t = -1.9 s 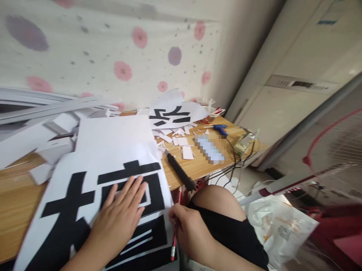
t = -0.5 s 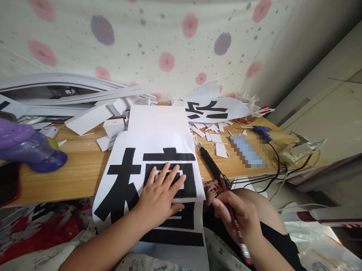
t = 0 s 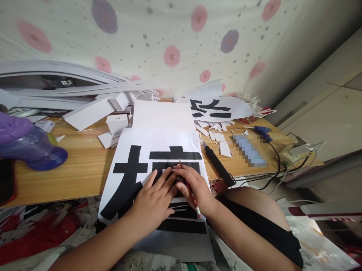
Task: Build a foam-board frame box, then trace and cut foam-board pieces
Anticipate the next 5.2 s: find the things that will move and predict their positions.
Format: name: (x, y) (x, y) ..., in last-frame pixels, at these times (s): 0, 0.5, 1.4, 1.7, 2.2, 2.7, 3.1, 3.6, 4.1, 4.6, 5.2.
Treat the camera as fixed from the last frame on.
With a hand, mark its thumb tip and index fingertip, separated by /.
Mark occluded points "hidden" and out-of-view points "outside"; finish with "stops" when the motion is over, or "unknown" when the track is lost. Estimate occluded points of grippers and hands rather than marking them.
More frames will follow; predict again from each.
red pencil: (191, 191) (185, 195) (190, 177) (179, 180) (176, 180) (182, 180) (188, 178) (183, 179) (190, 179) (204, 178) (216, 178)
left hand: (176, 210)/(182, 182) (154, 196)/(170, 184) (170, 189)/(165, 165) (163, 188)/(161, 165) (162, 186)/(161, 164) (162, 186)/(160, 165) (161, 178)/(164, 161) stops
right hand: (177, 186)/(172, 172) (183, 193)/(172, 183) (175, 164)/(172, 166) (168, 171)/(168, 174) (167, 171)/(167, 176) (172, 170)/(172, 173) (178, 167)/(178, 171) (173, 171)/(174, 175) (181, 170)/(179, 174) (194, 167)/(194, 172) (206, 165)/(207, 171)

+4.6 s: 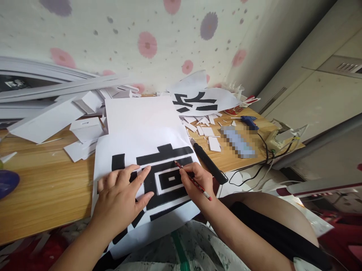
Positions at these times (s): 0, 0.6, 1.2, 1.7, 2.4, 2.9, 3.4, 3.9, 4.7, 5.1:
red pencil: (193, 181) (207, 178) (205, 176) (283, 171) (264, 170) (262, 169) (260, 170) (261, 165) (258, 165) (257, 164)
left hand: (145, 187)/(148, 169) (144, 186)/(147, 168) (172, 187)/(173, 168) (194, 191)/(185, 162) (195, 192)/(194, 162) (194, 192)/(192, 161) (195, 192)/(193, 161) (192, 191)/(188, 164) (191, 190)/(190, 166) (192, 191)/(191, 166)
right hand: (182, 170)/(182, 176) (195, 165)/(197, 172) (197, 166)/(200, 172) (267, 155)/(252, 153) (258, 163)/(255, 167) (257, 162)/(252, 165) (258, 165)/(251, 167) (256, 165)/(250, 166) (258, 164)/(248, 159) (257, 161)/(248, 159)

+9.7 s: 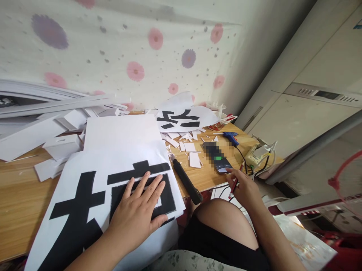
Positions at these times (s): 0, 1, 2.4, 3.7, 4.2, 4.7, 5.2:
red pencil: (236, 183) (236, 182) (236, 183) (236, 183) (236, 183) (240, 190) (245, 182)
right hand: (229, 177)/(230, 180) (230, 177)/(230, 180) (230, 177)/(230, 181) (230, 178)/(229, 181) (229, 177)/(227, 178) (216, 174)/(206, 162) (231, 164)/(223, 163)

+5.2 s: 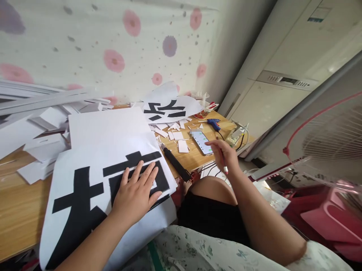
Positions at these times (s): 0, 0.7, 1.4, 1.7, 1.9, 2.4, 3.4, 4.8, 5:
red pencil: (222, 157) (218, 157) (217, 155) (228, 154) (231, 176) (188, 175) (191, 175) (176, 157) (175, 156)
black pen-shaped foam cutter: (176, 163) (176, 163) (176, 163) (176, 163) (176, 163) (173, 157) (179, 152) stops
right hand: (211, 145)/(206, 146) (215, 152)/(211, 152) (215, 150)/(212, 149) (220, 146)/(219, 147) (212, 162)/(207, 162) (187, 172)/(180, 168) (175, 170)/(167, 164) (159, 153)/(167, 160) (159, 154)/(167, 160)

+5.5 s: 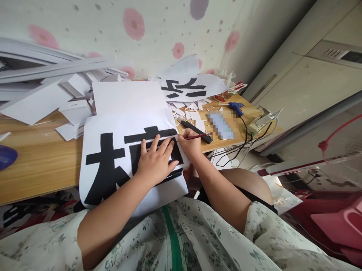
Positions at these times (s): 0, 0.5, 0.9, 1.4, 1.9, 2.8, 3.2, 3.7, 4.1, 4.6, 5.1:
red pencil: (195, 136) (198, 142) (201, 148) (203, 151) (202, 152) (184, 143) (186, 133) (184, 132) (167, 193) (156, 191) (158, 192)
left hand: (177, 159)/(174, 142) (177, 160)/(179, 144) (179, 162)/(177, 145) (179, 163)/(177, 145) (179, 163)/(178, 144) (181, 163)/(179, 143) (178, 155)/(176, 137) (135, 169)/(136, 151) (142, 174)/(137, 150) (137, 172)/(137, 150) (138, 174)/(138, 150)
right hand: (179, 135)/(185, 140) (181, 142)/(188, 146) (184, 148)/(191, 153) (185, 154)/(192, 157) (185, 157)/(192, 160) (177, 136)/(182, 135) (174, 127)/(181, 127) (177, 126)/(181, 127) (143, 176)/(143, 178) (136, 179)/(138, 184) (140, 177)/(140, 181)

